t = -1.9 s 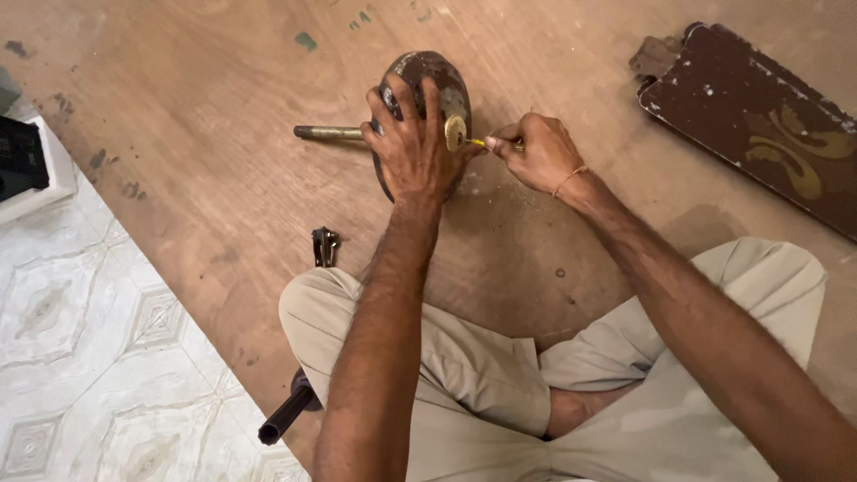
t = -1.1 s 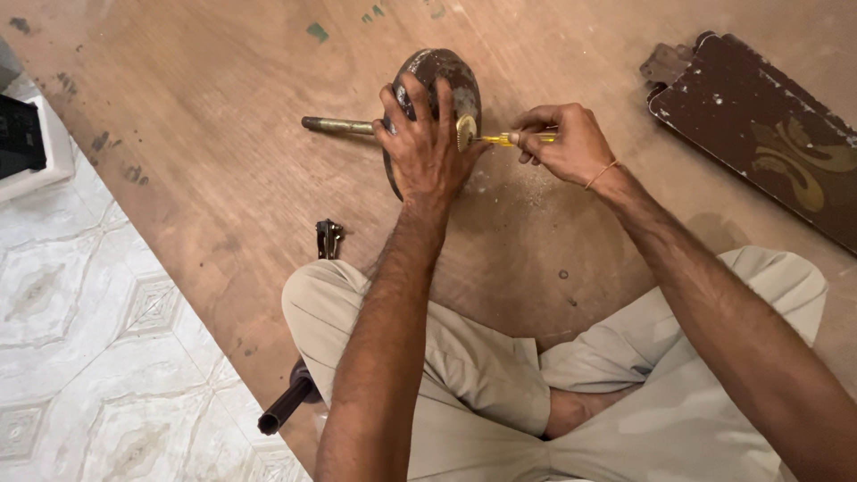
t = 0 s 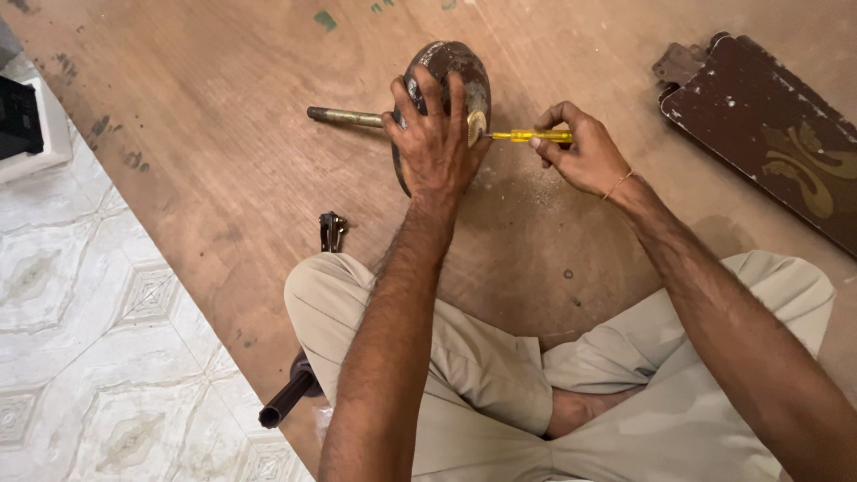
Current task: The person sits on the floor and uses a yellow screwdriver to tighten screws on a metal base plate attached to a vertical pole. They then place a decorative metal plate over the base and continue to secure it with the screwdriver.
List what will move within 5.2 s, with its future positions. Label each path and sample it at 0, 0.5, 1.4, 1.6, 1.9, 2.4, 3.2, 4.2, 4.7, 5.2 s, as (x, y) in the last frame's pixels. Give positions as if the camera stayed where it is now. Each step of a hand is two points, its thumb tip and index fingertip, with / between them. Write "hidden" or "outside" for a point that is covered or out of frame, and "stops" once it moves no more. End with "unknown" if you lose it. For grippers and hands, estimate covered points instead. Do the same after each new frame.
yellow screwdriver: (528, 135) (523, 134) (527, 135) (526, 137) (568, 70) (546, 75) (633, 187) (611, 144) (629, 154) (610, 167)
round metal fan motor with shaft: (439, 115) (441, 115) (440, 115) (440, 115) (440, 120) (481, 133) (538, 178) (521, 140) (528, 146) (521, 158)
left hand: (485, 130)/(450, 70) (486, 132)/(453, 71) (486, 133)/(452, 70) (485, 132)/(450, 70) (479, 129)/(422, 58) (517, 140)/(476, 78) (577, 198)/(505, 151) (564, 156)/(497, 133) (561, 154)/(483, 108) (536, 148)/(521, 137)
right hand: (535, 143)/(542, 132) (528, 128)/(536, 122) (532, 124)/(540, 147) (533, 126)/(534, 151) (587, 65)/(566, 108) (510, 77)/(516, 121) (602, 167)/(587, 169) (591, 139)/(583, 136) (595, 150)/(591, 165) (589, 167)/(574, 175)

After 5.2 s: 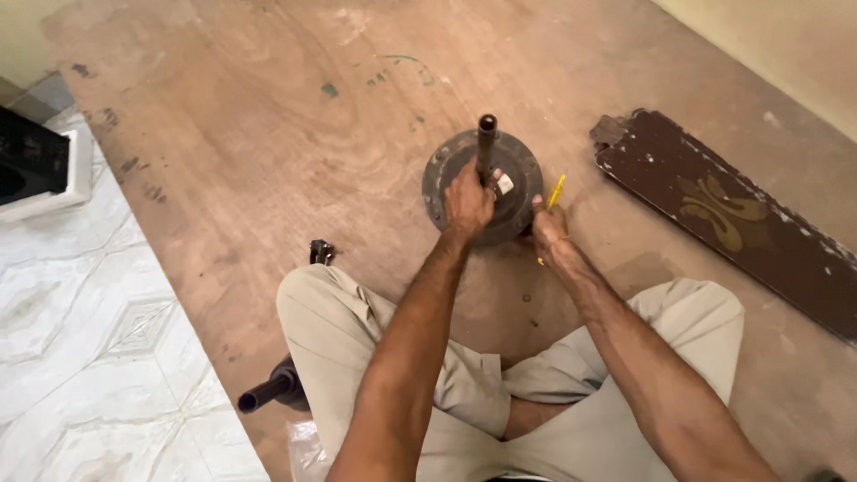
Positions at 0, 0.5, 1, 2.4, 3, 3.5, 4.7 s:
yellow screwdriver: (554, 197) (554, 186) (575, 195) (553, 174) (550, 179) (537, 181) (538, 177)
left hand: (493, 173)/(481, 165) (489, 167)/(464, 151) (533, 223)/(530, 199) (535, 212)/(531, 197) (541, 220)/(533, 185) (534, 198)/(530, 189) (524, 185)/(540, 167)
right hand: (537, 196)/(526, 204) (542, 190)/(535, 195) (581, 196)/(583, 196) (540, 185)/(550, 183) (540, 185)/(545, 165) (542, 181)/(529, 163) (540, 180)/(540, 162)

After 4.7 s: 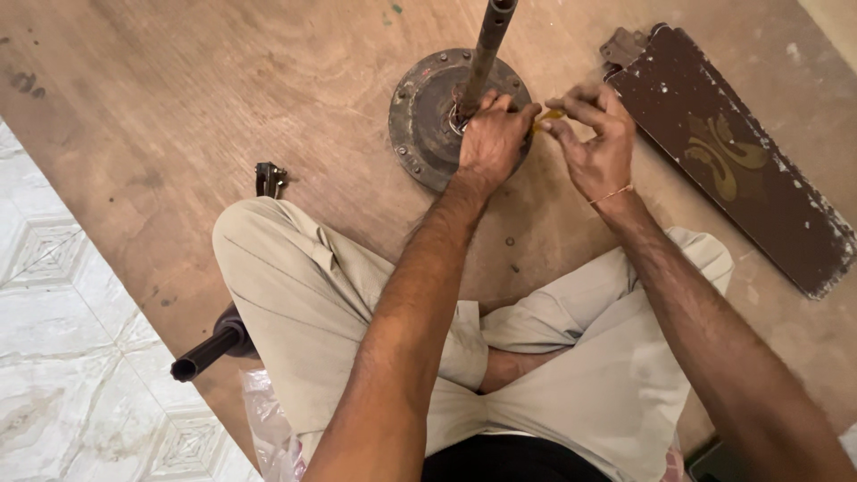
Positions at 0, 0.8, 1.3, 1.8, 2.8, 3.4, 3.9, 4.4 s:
left hand: (517, 126)/(538, 105) (517, 124)/(536, 107) (520, 122)/(536, 107) (521, 125)/(538, 108) (517, 180)/(518, 141) (509, 192)/(518, 144) stops
right hand: (548, 124)/(552, 101) (555, 117)/(550, 92) (560, 117)/(556, 92) (556, 117)/(558, 91) (562, 122)/(568, 100) (560, 119)/(559, 87) (562, 108)/(562, 80) (548, 116)/(552, 93)

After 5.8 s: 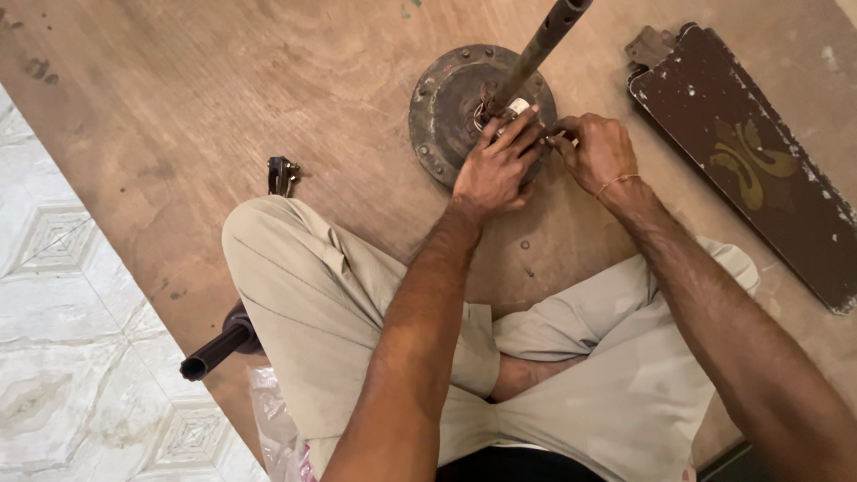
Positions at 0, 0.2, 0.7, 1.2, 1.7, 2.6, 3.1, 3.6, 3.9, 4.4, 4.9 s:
yellow screwdriver: hidden hidden hidden hidden hidden hidden hidden hidden (598, 213) (566, 190) (596, 171)
small dark screw: (550, 137) (550, 137) (548, 133) (549, 134) (546, 135) (555, 134) (554, 132) (557, 128) (575, 141) (545, 187) (551, 190)
right hand: (551, 138)/(554, 131) (555, 141)/(551, 124) (555, 137)/(552, 129) (550, 136)/(548, 128) (549, 141)/(547, 132) (559, 144)/(554, 126) (564, 143)/(546, 135) (567, 132)/(558, 121) (580, 146)/(575, 140) (546, 186)/(547, 178) (580, 174)/(594, 148)

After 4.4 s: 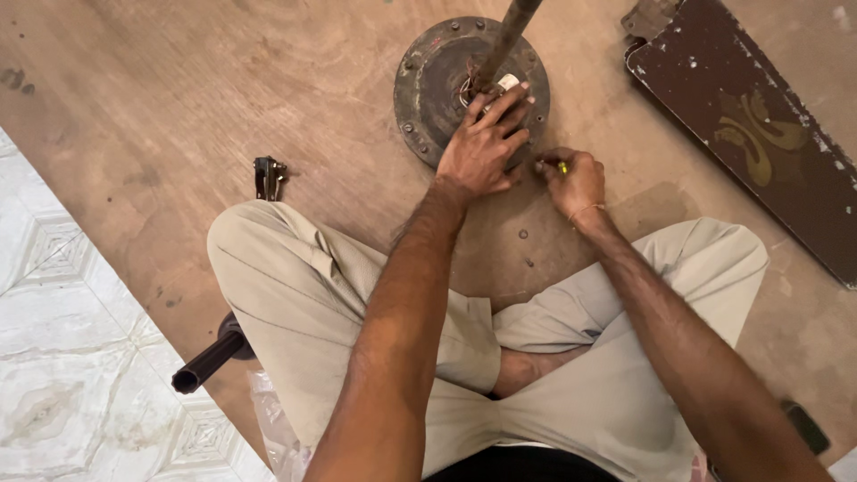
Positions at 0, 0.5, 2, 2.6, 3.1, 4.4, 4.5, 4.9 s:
yellow screwdriver: (562, 167) (593, 146) (574, 121) (548, 123) (540, 123) (554, 121) stops
left hand: (513, 177)/(522, 131) (514, 180)/(523, 133) (525, 149)/(524, 128) (519, 168)/(524, 136) stops
right hand: (542, 164)/(542, 155) (576, 150)/(591, 122) (591, 102)/(599, 106) (544, 114)/(562, 98) (549, 130)/(545, 87) (571, 119)/(565, 94) (564, 118)/(556, 92) (567, 123)/(557, 98)

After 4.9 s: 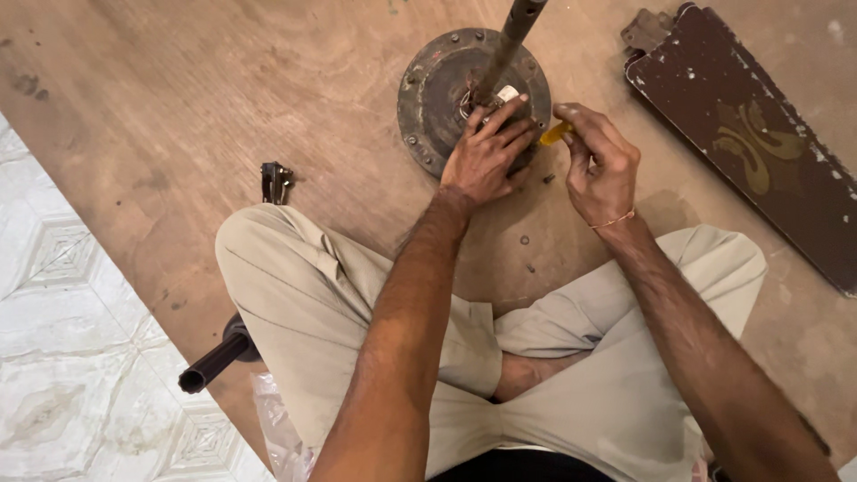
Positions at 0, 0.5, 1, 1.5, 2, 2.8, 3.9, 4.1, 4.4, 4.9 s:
right hand: (571, 135)/(562, 111) (573, 126)/(571, 105) (576, 130)/(580, 100) (576, 130)/(578, 103) (568, 130)/(563, 109) (557, 135)/(567, 116) (571, 129)/(568, 111) (574, 125)/(575, 98) (559, 131)/(564, 112) (563, 133)/(566, 118)

